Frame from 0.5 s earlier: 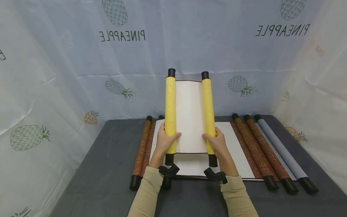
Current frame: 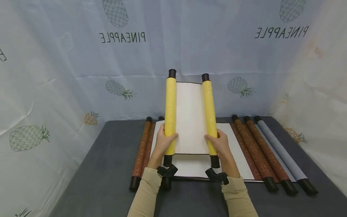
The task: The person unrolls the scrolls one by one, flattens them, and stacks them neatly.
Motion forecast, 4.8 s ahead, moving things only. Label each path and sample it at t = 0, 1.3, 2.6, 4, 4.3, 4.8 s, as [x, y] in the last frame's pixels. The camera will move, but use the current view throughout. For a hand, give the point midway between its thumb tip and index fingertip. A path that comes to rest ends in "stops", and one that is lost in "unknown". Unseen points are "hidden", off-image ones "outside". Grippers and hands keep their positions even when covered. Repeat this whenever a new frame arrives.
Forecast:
yellow scroll with black end caps: [191, 118] [189, 123] stops
left hand: [173, 129] [167, 133] [164, 131] [159, 129] [161, 130] [157, 132]
right hand: [209, 133] [210, 135] [215, 134] [215, 135] [217, 135] [219, 135]

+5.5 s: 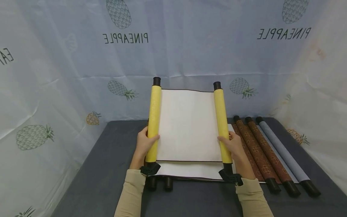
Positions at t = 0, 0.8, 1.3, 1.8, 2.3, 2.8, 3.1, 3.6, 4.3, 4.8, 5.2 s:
left hand: [155, 132] [154, 132] [153, 133] [149, 130] [152, 131] [148, 131] stops
right hand: [224, 135] [224, 138] [225, 135] [227, 136] [228, 135] [230, 136] [232, 135] [234, 135] [237, 136] stops

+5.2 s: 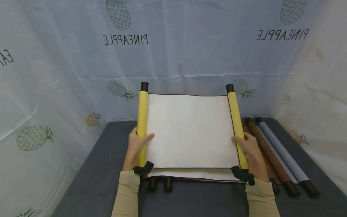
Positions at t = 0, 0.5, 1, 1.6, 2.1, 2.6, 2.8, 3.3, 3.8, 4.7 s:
left hand: [146, 131] [142, 130] [142, 130] [140, 129] [140, 129] [139, 129] [137, 129] [136, 129] [135, 127] [137, 131]
right hand: [237, 137] [239, 137] [245, 134] [245, 136] [245, 137] [245, 135] [246, 136] [249, 135] [253, 135] [254, 137]

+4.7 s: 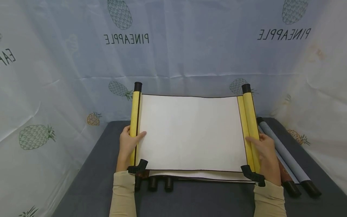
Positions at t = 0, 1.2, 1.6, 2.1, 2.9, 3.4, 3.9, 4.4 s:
yellow scroll with black end caps: [191, 133] [191, 131] [189, 132] [188, 132] [188, 137] [185, 142] [186, 146] hidden
left hand: [138, 130] [132, 127] [127, 125] [126, 127] [123, 131] [124, 135] [127, 139] unknown
right hand: [255, 137] [256, 135] [257, 135] [257, 134] [254, 132] [248, 138] [247, 142] unknown

